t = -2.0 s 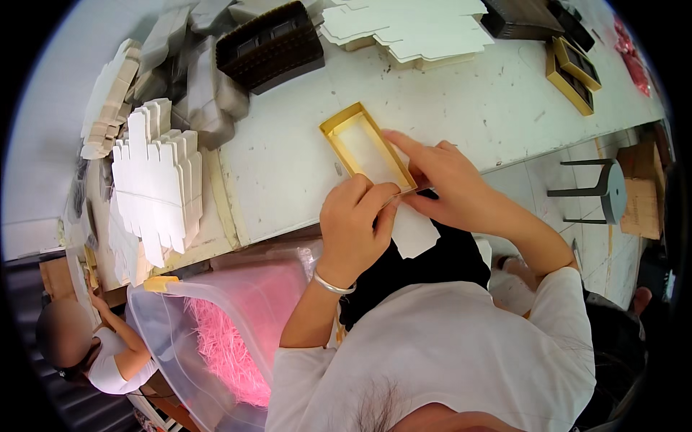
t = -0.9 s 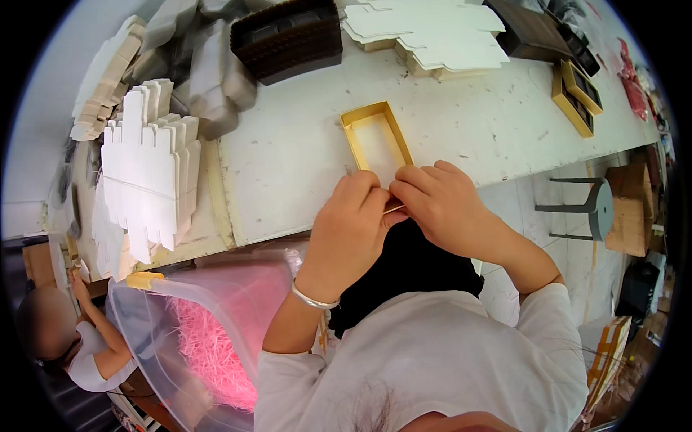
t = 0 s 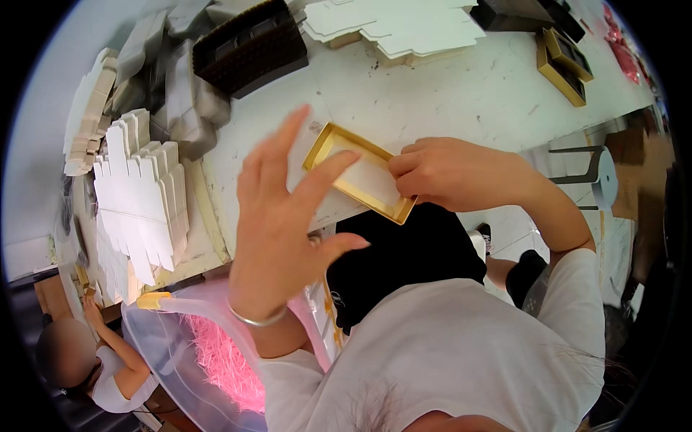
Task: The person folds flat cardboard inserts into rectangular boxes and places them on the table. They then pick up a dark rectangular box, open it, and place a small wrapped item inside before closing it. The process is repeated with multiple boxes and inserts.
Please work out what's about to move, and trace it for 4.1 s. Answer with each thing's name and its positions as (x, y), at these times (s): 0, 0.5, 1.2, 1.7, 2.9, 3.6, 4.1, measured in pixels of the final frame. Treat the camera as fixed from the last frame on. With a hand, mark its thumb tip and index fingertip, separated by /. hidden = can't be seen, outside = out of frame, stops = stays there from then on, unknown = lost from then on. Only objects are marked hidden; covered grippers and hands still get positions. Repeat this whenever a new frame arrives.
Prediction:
gold cardboard box: (362, 173) (358, 167) (356, 166) (356, 172) (336, 176) (333, 165) (521, 93)
dark brown plastic tray: (247, 41) (247, 41) (348, 52) (353, 169) (336, 172) (333, 161) (527, 85)
left hand: (358, 219)/(345, 177) (371, 208)/(329, 141) (356, 206)/(288, 138) (363, 207)/(332, 145) (371, 216)/(327, 124) (375, 212)/(322, 123) (345, 180)/(284, 105)
right hand: (423, 193)/(421, 196) (326, 29)/(307, 25) outside (382, 103)/(394, 120) (382, 192)/(385, 174) (384, 239)/(349, 165) (541, 130)/(536, 99)

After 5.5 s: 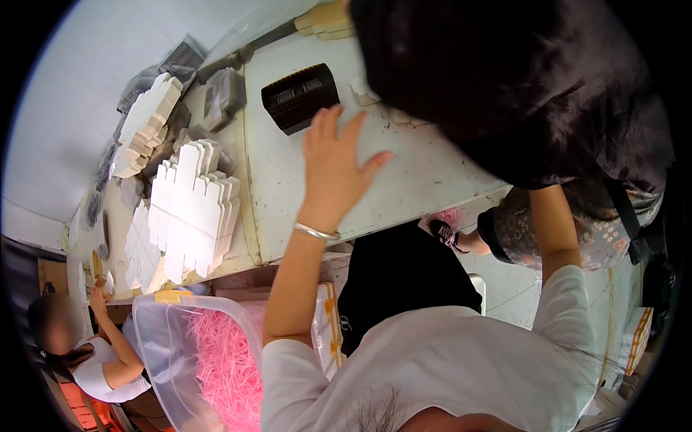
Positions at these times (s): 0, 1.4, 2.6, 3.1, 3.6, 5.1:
gold cardboard box: hidden (384, 186) (387, 216) (385, 205) (378, 200) (385, 200)
left hand: (387, 156)/(361, 115) (378, 238)/(380, 224) (361, 204)/(367, 188) (367, 192)/(370, 176) (361, 198)/(364, 182) (395, 235)/(394, 225)
right hand: (460, 125)/(454, 98) (387, 221)/(385, 207) (421, 254)/(409, 239) (400, 245)/(395, 230) (380, 207)/(378, 204) (408, 236)/(414, 223)

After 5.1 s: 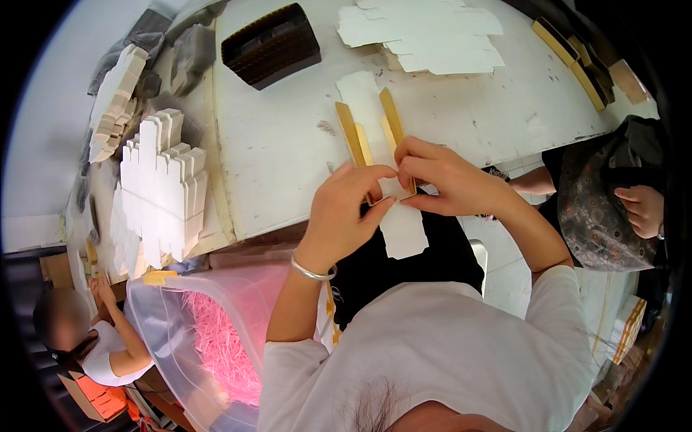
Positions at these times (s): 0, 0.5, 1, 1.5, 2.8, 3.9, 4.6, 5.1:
gold cardboard box: (377, 157) (376, 155) (368, 148) (370, 146) (386, 181) (368, 141) (369, 134) (364, 133)
left hand: (391, 202)/(390, 189) (392, 197)/(392, 192) (392, 194)/(380, 161) (399, 199)/(390, 190) (359, 235)/(378, 216) (388, 192)/(386, 176) (385, 180)/(370, 162) (383, 188)/(379, 179)
right hand: (408, 202)/(416, 187) (422, 202)/(395, 178) (401, 190)/(397, 166) (398, 196)/(397, 182) (424, 218)/(408, 190) (424, 198)/(398, 188) (394, 178)/(389, 153) (399, 181)/(392, 168)

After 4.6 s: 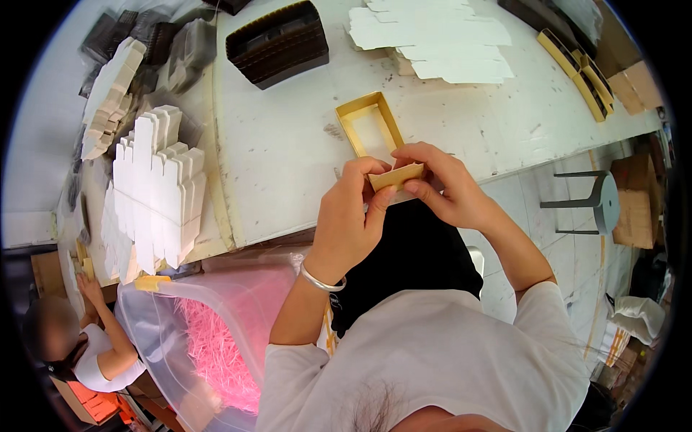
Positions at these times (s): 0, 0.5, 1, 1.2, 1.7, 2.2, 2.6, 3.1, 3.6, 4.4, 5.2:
gold cardboard box: (377, 140) (372, 138) (379, 140) (366, 157) (375, 129) (379, 155) (395, 163) (383, 176) (379, 179) outside outside
dark brown plastic tray: (276, 38) (276, 38) (276, 38) (276, 38) (275, 35) (375, 49) (401, 158) (384, 171) (380, 175) outside outside
left hand: (393, 187)/(378, 169) (389, 195)/(386, 186) (386, 197)/(381, 187) (384, 221)/(382, 176) (357, 177)/(341, 119) (347, 194)/(322, 130) (360, 196)/(344, 130) (367, 204)/(363, 137) (382, 208)/(366, 128) (370, 187)/(324, 129) (364, 174)/(348, 140)
right hand: (401, 186)/(398, 160) (405, 189)/(399, 176) (396, 198)/(402, 191) (416, 191)/(408, 190) (319, 32)/(313, 26) (420, 32)/(406, 47) (421, 122)/(418, 126) (441, 192)/(418, 167) (432, 231)/(409, 166) (518, 9)/outside (477, 73)/(475, 56)

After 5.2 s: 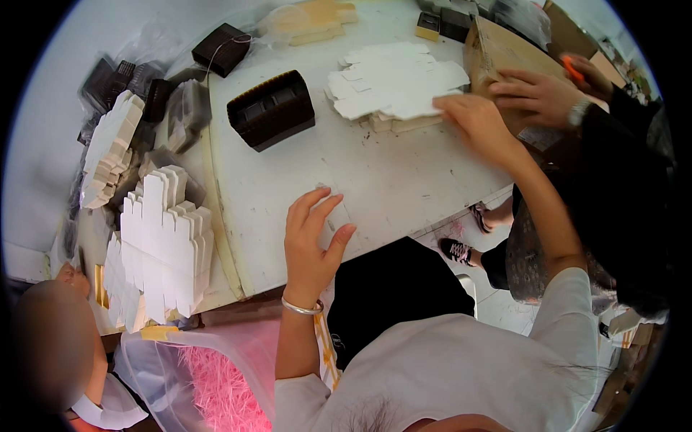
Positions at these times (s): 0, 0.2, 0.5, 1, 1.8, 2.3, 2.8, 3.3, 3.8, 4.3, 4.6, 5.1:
gold cardboard box: (398, 80) (394, 88) (391, 86) (365, 210) (349, 207) (346, 243) (352, 227) (358, 217) (345, 226) (345, 223) (344, 215) (336, 215)
left hand: (354, 224)/(338, 196) (363, 237)/(338, 203) (378, 255)/(356, 217) (379, 273)/(365, 262) (352, 240)/(343, 240) (322, 241)/(317, 226) (333, 207)/(341, 187) (358, 235)/(353, 223) (319, 223)/(313, 194) (343, 264)/(347, 245) (362, 263)/(356, 242) (361, 254)/(357, 250)
right hand: (442, 120)/(439, 105) (436, 124)/(436, 114) (414, 128)/(419, 121) (392, 268)/(383, 250) (377, 235)/(375, 229) (390, 259)/(365, 240) (380, 240)/(374, 224) (378, 244)/(369, 236) (375, 240)/(365, 238) (386, 253)/(376, 251) (380, 245)/(378, 232) (396, 250)/(365, 242)

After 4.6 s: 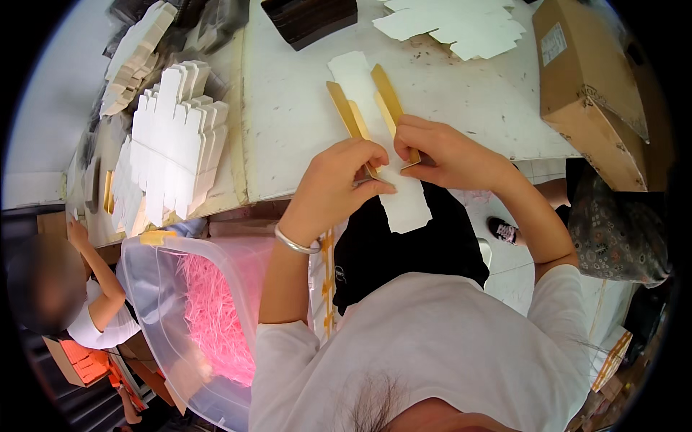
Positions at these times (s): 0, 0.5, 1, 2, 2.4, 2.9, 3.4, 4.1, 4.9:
gold cardboard box: (375, 130) (366, 127) (362, 123) (359, 118) (366, 120) (378, 116) (388, 123) (378, 120) (382, 115)
left hand: (385, 187)/(383, 161) (386, 177)/(383, 172) (383, 169)/(361, 142) (381, 167)/(374, 158) (381, 183)/(363, 168) (377, 168)/(383, 146) (378, 175)/(371, 163) (390, 171)/(390, 163) (388, 161)/(376, 133)
right hand: (410, 172)/(410, 156) (425, 182)/(393, 161) (385, 167)/(387, 135) (395, 169)/(392, 158) (385, 185)/(365, 170) (430, 177)/(429, 163) (428, 179)/(417, 154) (424, 168)/(408, 151) (408, 162)/(405, 137)

